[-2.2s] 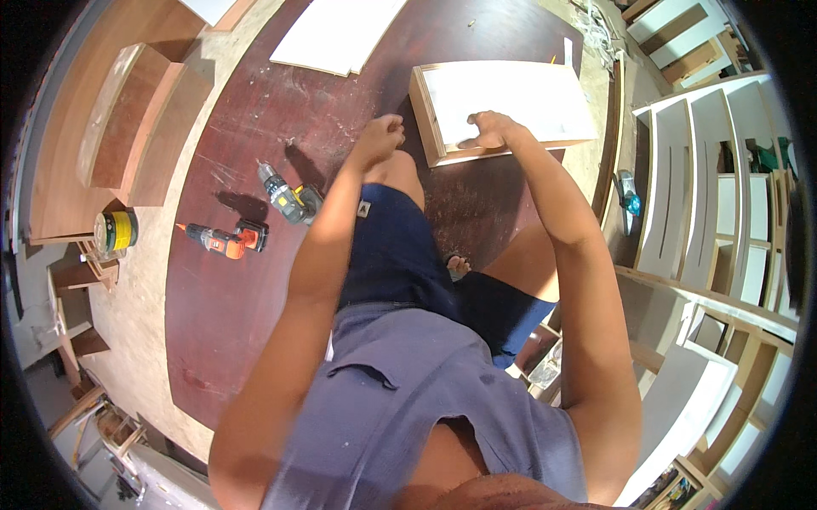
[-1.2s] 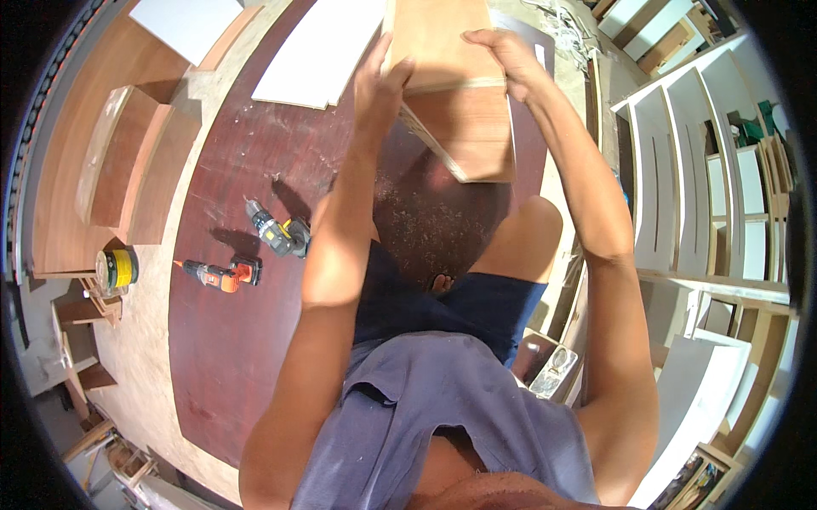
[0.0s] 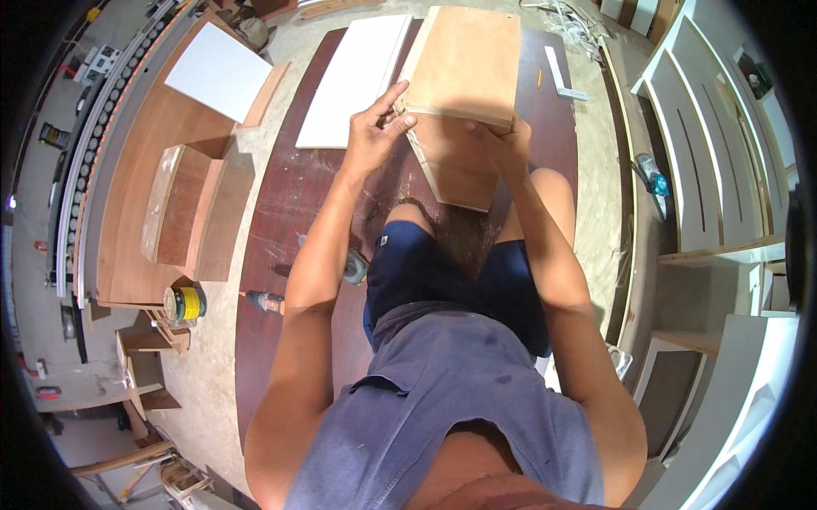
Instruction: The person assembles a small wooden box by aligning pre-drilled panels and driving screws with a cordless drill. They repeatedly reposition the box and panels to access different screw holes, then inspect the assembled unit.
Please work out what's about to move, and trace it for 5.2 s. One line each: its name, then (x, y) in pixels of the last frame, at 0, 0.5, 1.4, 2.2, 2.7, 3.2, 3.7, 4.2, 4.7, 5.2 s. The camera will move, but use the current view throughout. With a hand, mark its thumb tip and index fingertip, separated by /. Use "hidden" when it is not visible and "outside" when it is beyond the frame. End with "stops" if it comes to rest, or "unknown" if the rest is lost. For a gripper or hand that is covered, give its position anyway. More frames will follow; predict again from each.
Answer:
left hand: (417, 121)/(402, 86) (417, 116)/(403, 85) (410, 115)/(412, 88) (374, 96)/(384, 71) (375, 45)/(420, 29) (414, 114)/(409, 83) (417, 113)/(410, 84) (416, 115)/(409, 91) (409, 115)/(400, 91) (405, 116)/(396, 91)
right hand: (469, 123)/(475, 110) (468, 121)/(485, 111) (485, 119)/(521, 92) (490, 124)/(519, 98) (483, 124)/(517, 102) (483, 124)/(516, 101) (497, 124)/(522, 100) (484, 125)/(510, 102) (469, 129)/(498, 102) (463, 127)/(490, 106)

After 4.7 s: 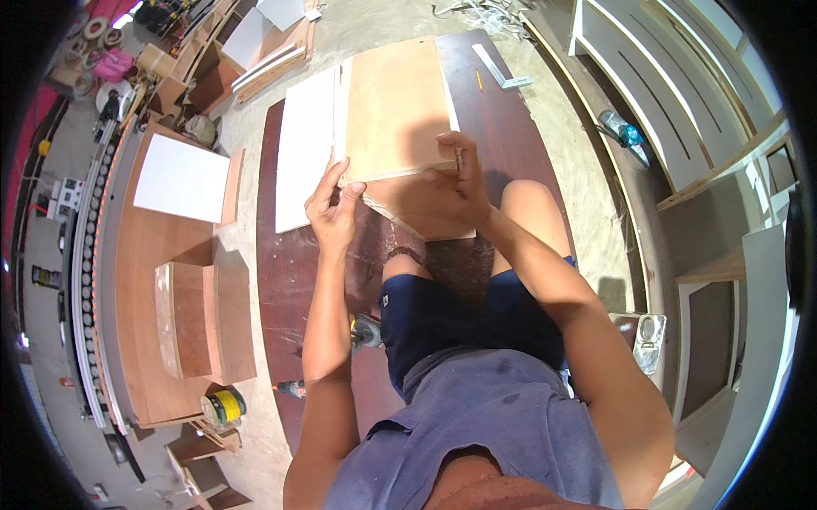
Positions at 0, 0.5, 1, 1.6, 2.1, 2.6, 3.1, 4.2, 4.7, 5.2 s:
wooden box with white interior: (402, 138) (395, 142) (402, 164) (406, 154) (395, 138) (408, 111) stops
orange and black cordless drill: (292, 389) (292, 389) (292, 389) (314, 387) (160, 365) (349, 38) (371, 41) (355, 48) (354, 54) (347, 58)
left hand: (362, 182)/(344, 160) (357, 184)/(340, 162) (251, 336)/(251, 332) (314, 374)/(311, 381) (172, 363)/(147, 358) (257, 187)/(280, 150) (272, 178)/(298, 147) (266, 179)/(297, 140) (266, 179)/(295, 136) (274, 179)/(302, 140)
right hand: (423, 175)/(441, 137) (417, 176)/(435, 142) (443, 156)/(460, 128) (441, 164)/(464, 129) (426, 180)/(442, 146) (417, 183)/(435, 149) (414, 186)/(430, 153) stops

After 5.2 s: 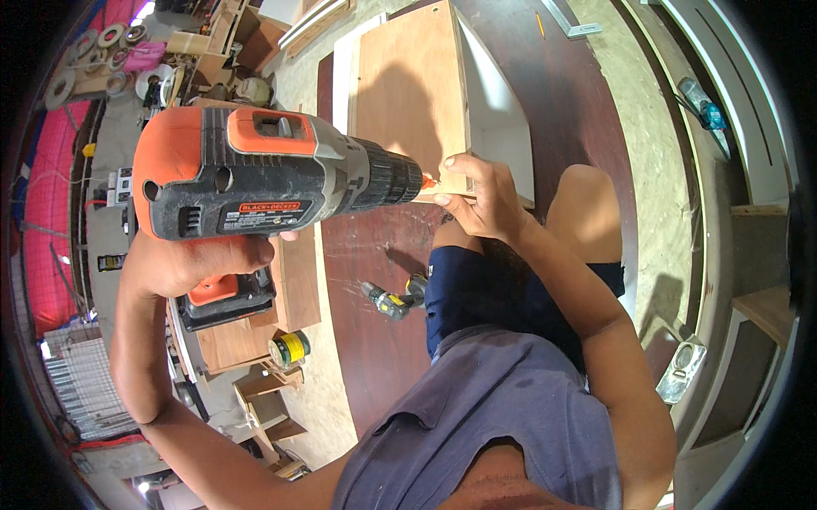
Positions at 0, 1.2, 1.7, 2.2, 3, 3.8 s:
wooden box with white interior: (431, 99) (426, 115) (429, 114) (434, 109) (438, 135) (429, 145)
orange and black cordless drill: (245, 185) (233, 269) (255, 211) (245, 212) (368, 332) (359, 341)
left hand: (256, 260)/(275, 210) (169, 374)/(163, 328) (214, 325)/(216, 280) (288, 237)/(289, 213) (345, 336)/(355, 323) (387, 217)/(358, 197)
right hand: (434, 198)/(449, 161) (434, 207)/(444, 175) (436, 209)/(441, 177) (441, 183)/(452, 151) (483, 161)/(512, 116) (470, 165)/(494, 116)

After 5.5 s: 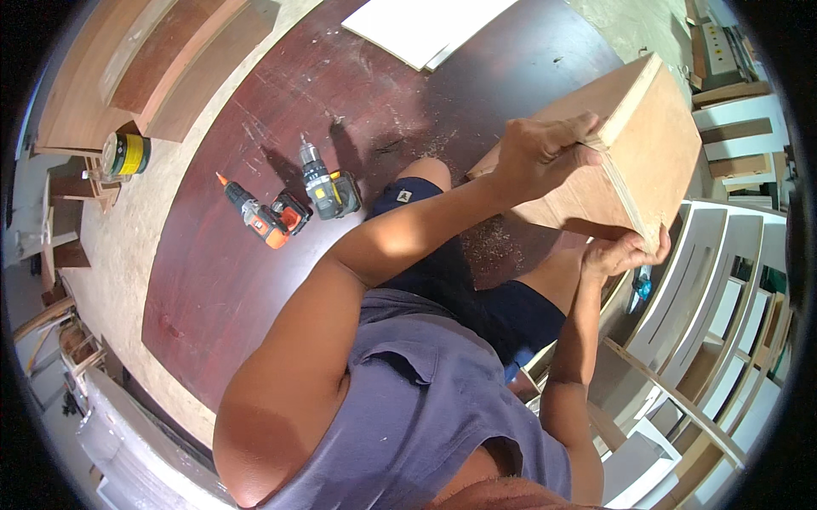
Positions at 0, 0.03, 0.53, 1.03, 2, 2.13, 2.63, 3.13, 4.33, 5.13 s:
wooden box with white interior: (606, 156) (605, 154) (602, 160) (627, 159) (633, 145) (623, 134) (606, 155) (629, 162) (658, 164) (664, 168)
gray and yellow cordless drill: (327, 187) (327, 187) (327, 187) (327, 187) (327, 187) (327, 187) (318, 186) (268, 65) (650, 52) (644, 51)
left hand: (590, 151)/(592, 121) (587, 149)/(590, 122) (404, 146)/(400, 146) (587, 130)/(593, 107) (640, 248)/(673, 242) (629, 256)/(666, 232) (348, 196)/(318, 186) (321, 88)/(303, 46) (743, 227)/(738, 149) (744, 243)/(737, 159)
right hand: (642, 236)/(664, 230) (642, 237)/(665, 232) (645, 249)/(666, 244) (618, 228)/(644, 221) (614, 204)/(636, 200) (630, 217)/(649, 208) (633, 225)/(658, 219) (610, 216)/(643, 215) (599, 210)/(636, 209) (604, 210)/(643, 212)

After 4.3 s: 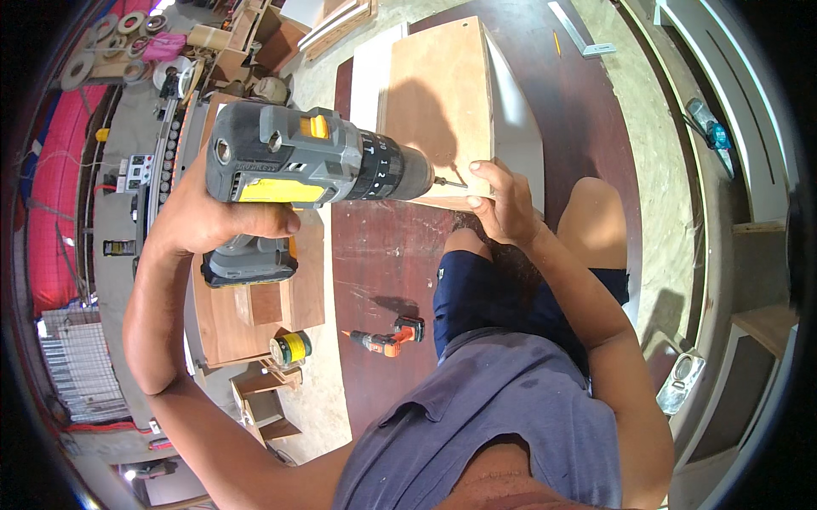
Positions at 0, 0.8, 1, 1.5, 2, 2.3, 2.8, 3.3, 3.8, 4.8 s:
wooden box with white interior: (453, 112) (458, 107) (461, 109) (461, 106) (464, 107) (470, 100) (463, 109) (466, 104) (463, 113) (419, 255)
gray and yellow cordless drill: (294, 172) (291, 180) (290, 188) (298, 185) (298, 191) (313, 183) (290, 228) (316, 197) (321, 201) (277, 258)
left hand: (284, 233)/(288, 171) (285, 241)/(288, 183) (290, 243)/(293, 190) (304, 245)/(323, 195) (295, 255)/(323, 202) (309, 243)/(334, 197) (304, 269)/(322, 222) (335, 243)/(358, 194) (320, 249)/(345, 210) (321, 198)/(326, 173)
right hand: (467, 198)/(474, 167) (462, 197)/(470, 167) (459, 203)/(466, 171) (456, 205)/(462, 176) (455, 207)/(471, 171) (458, 205)/(470, 169) (456, 211)/(470, 175) (452, 205)/(467, 171) (457, 209)/(470, 177) (287, 136)/(286, 81)

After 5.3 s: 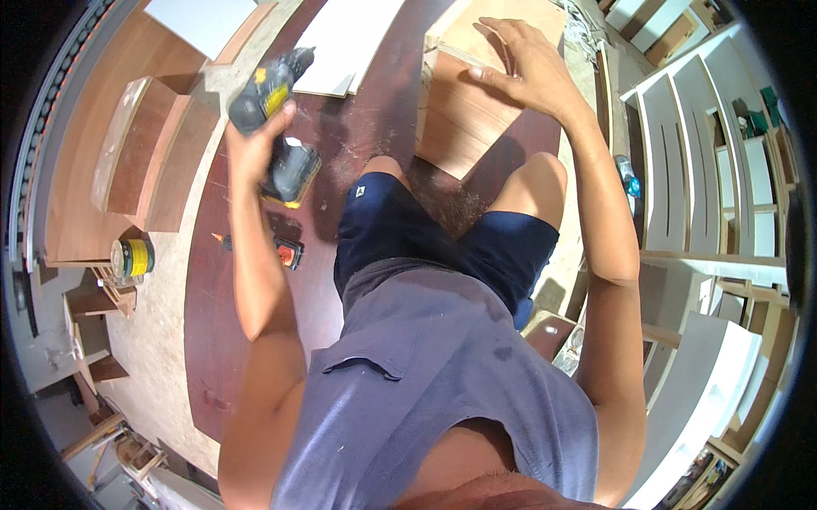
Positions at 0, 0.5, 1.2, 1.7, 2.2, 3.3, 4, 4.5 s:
wooden box with white interior: (483, 79) (447, 79) (441, 77) (506, 84) (549, 131) (481, 79) (506, 67) (505, 69)
gray and yellow cordless drill: (273, 121) (287, 218) (287, 205) stops
left hand: (292, 110)/(279, 98) (308, 207)/(273, 215) (362, 195)/(357, 188) (420, 152)/(425, 163) (438, 132)/(443, 131) (569, 25)/(554, 2) (563, 139)/(560, 97) (462, 107)/(433, 74)
right hand: (472, 66)/(482, 14) (446, 56)/(436, 25) (476, 29)/(481, 1) (535, 34)/(575, 37) (651, 136)/(632, 134) (464, 198)/(449, 193) (535, 164)/(515, 146) (568, 132)/(562, 103)

